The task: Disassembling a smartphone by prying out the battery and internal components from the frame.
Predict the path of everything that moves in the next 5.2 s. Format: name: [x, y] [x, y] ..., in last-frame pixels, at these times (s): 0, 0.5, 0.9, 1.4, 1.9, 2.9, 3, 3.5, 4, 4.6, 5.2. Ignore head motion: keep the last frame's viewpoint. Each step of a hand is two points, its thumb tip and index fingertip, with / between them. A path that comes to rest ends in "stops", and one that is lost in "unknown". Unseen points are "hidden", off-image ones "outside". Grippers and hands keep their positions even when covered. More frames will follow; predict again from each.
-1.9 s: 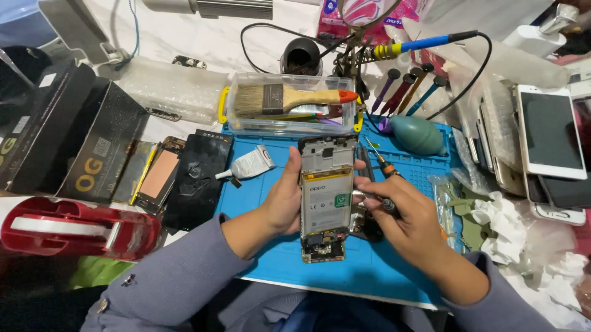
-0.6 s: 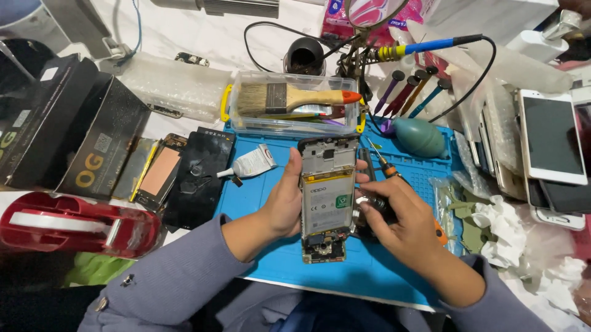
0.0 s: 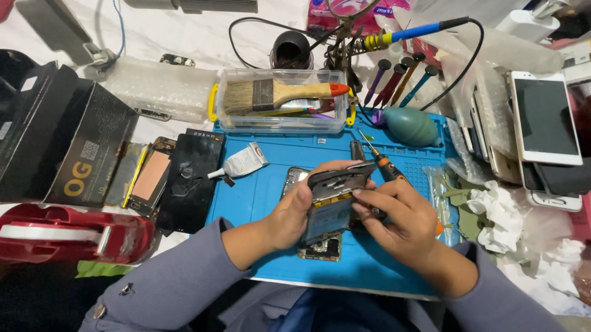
smartphone mid-frame: [332, 198] [339, 210] [337, 208] [309, 183] [295, 174] [305, 179] [299, 175] [303, 178] [302, 177] [304, 179] [306, 180]
white phone battery with yellow edges: [329, 216] [333, 231] [331, 229] [313, 193] [302, 186] [310, 191] [306, 189] [308, 191] [309, 190] [311, 192] [313, 195]
dark metal precision screwdriver: [375, 211] [386, 217] [387, 219] [375, 193] hidden hidden hidden hidden hidden hidden hidden
left hand: [301, 187]/[361, 166] [310, 190]/[362, 179] [302, 185]/[352, 196] [259, 146]/[337, 148] [245, 152]/[311, 133] [250, 150]/[324, 140] [246, 152]/[319, 139] [251, 160]/[323, 142] [254, 164]/[323, 145] stops
right hand: [359, 203]/[355, 193] [369, 211]/[367, 209] [367, 211]/[365, 204] [364, 202]/[371, 177] [346, 211]/[336, 178] [346, 202]/[331, 177] [343, 205]/[328, 178] [346, 205]/[327, 177] [345, 204]/[325, 175] [346, 207]/[326, 178] [349, 204]/[330, 182]

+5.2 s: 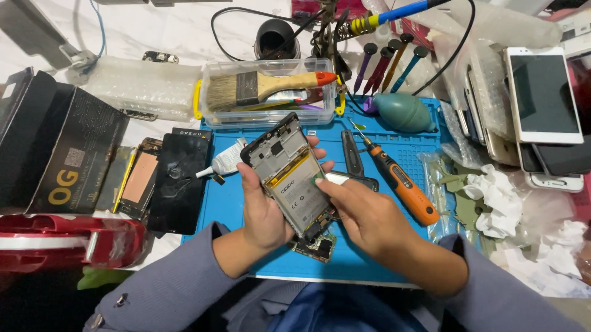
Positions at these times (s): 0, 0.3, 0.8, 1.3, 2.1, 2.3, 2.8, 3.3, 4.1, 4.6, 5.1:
smartphone mid-frame: [291, 175] [290, 175] [287, 157] [305, 168] [310, 199] [309, 199] [307, 203] [312, 199] [291, 311] [282, 298] [274, 287]
white phone battery with yellow edges: [298, 190] [296, 188] [296, 171] [312, 182] [319, 212] [320, 213] [316, 219] [321, 212] hidden hidden outside
left hand: [237, 166]/[304, 139] [227, 164]/[310, 138] [300, 157]/[300, 118] [321, 170]/[321, 133] [313, 206]/[331, 143] [313, 206]/[332, 142] [310, 209]/[341, 149] [309, 226]/[341, 151] [328, 303]/[319, 311] unknown
right hand: [338, 197]/[317, 176] [349, 191]/[327, 178] [344, 191]/[336, 156] [346, 189]/[363, 178] [338, 205]/[346, 224] [343, 205]/[358, 226] [351, 213]/[375, 229] [318, 215]/[356, 202] [319, 295]/[345, 305] outside/[364, 331] [337, 326]/[351, 309]

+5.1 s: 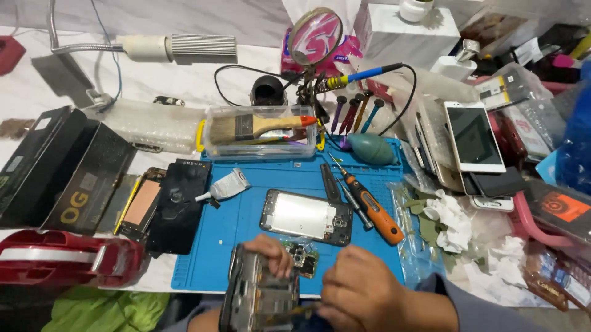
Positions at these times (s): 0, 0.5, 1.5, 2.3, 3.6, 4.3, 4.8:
smartphone mid-frame: [262, 293] [283, 173] [268, 165] [284, 179] [286, 185] [295, 188] [311, 187]
white phone battery with yellow edges: [309, 318] [309, 204] [318, 193] [310, 208] [334, 163] stops
left hand: [260, 284]/[275, 265] [272, 172]/[301, 134] [299, 168]/[264, 136] [265, 173]/[303, 139] [243, 151]/[297, 131] [260, 182]/[303, 147] [304, 200]/[323, 162]
right hand: [316, 305]/[328, 296] [310, 211]/[309, 205] [324, 199]/[326, 201] [302, 212]/[304, 201] [341, 175]/[351, 140] [293, 230]/[310, 216] [304, 221]/[307, 222]

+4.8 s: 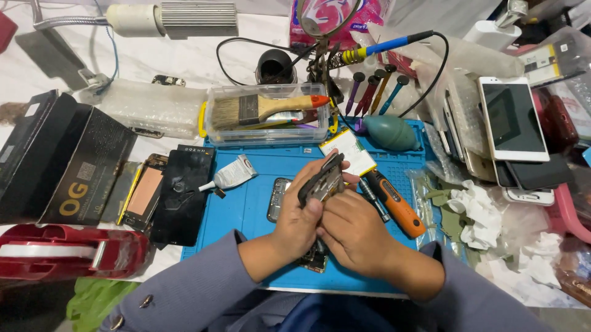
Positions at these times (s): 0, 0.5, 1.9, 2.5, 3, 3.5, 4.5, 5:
smartphone mid-frame: [323, 189] [320, 202] [307, 187] [314, 195] [324, 205] [319, 201] [293, 177] [282, 176]
left hand: [315, 207]/[338, 158] [300, 171]/[341, 165] [272, 144]/[327, 146] [289, 164]/[340, 159] [306, 169]/[349, 167] [295, 157]/[345, 165] [250, 146]/[311, 132] [254, 153]/[288, 131]
right hand: [315, 225]/[318, 225] [331, 227]/[340, 236] [370, 164]/[373, 173] [334, 198]/[329, 200] [331, 205]/[330, 203] [326, 226]/[325, 232] [300, 245]/[309, 233] [292, 230]/[304, 223]

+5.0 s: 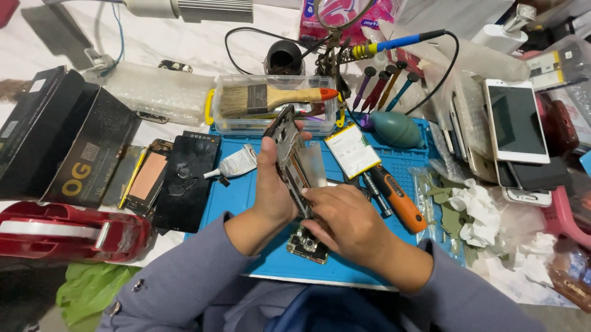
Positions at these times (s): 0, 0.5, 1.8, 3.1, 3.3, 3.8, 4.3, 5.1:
smartphone mid-frame: [291, 164] [329, 153] [346, 175] [357, 179] [357, 180] [354, 182] [352, 183] [365, 160]
cracked black phone display: hidden [327, 150] [341, 171] [348, 177] [346, 178] [346, 182] [341, 187] [320, 166]
left hand: [265, 139]/[298, 121] [347, 173]/[306, 103] [356, 187]/[353, 143] [356, 189]/[345, 152] [354, 191]/[344, 154] [358, 194]/[341, 163] [360, 201]/[328, 181] [340, 182]/[294, 119]
right hand: [299, 218]/[313, 211] [340, 195]/[347, 178] [380, 186]/[382, 196] [380, 187]/[377, 199] [383, 186]/[379, 199] [381, 187]/[380, 199] [377, 188]/[376, 192] [376, 165]/[382, 164]

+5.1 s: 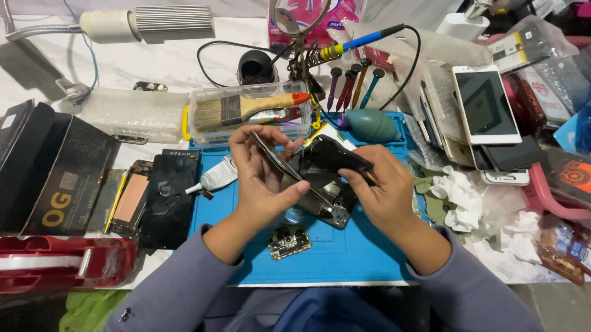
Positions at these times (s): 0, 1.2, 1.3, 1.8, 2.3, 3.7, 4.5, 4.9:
smartphone mid-frame: [334, 160] [379, 163] [382, 160] [384, 160] [387, 155] [397, 149] [381, 163] [387, 165]
cracked black phone display: [288, 172] [282, 191] [281, 191] [281, 193] [274, 192] [253, 142] [145, 152] [138, 188]
left hand: [309, 185]/[259, 128] [274, 155]/[309, 163] [276, 161]/[302, 177] [277, 163]/[294, 183] [270, 161]/[318, 173] [246, 127]/[221, 92] [118, 156]/[117, 116] [240, 123]/[236, 92]
right hand: [345, 164]/[352, 162] [383, 170]/[375, 176] [389, 167]/[382, 173] [391, 168]/[386, 173] [394, 162]/[385, 168] [437, 162]/[433, 165] [418, 173]/[418, 172] [423, 148]/[425, 150]

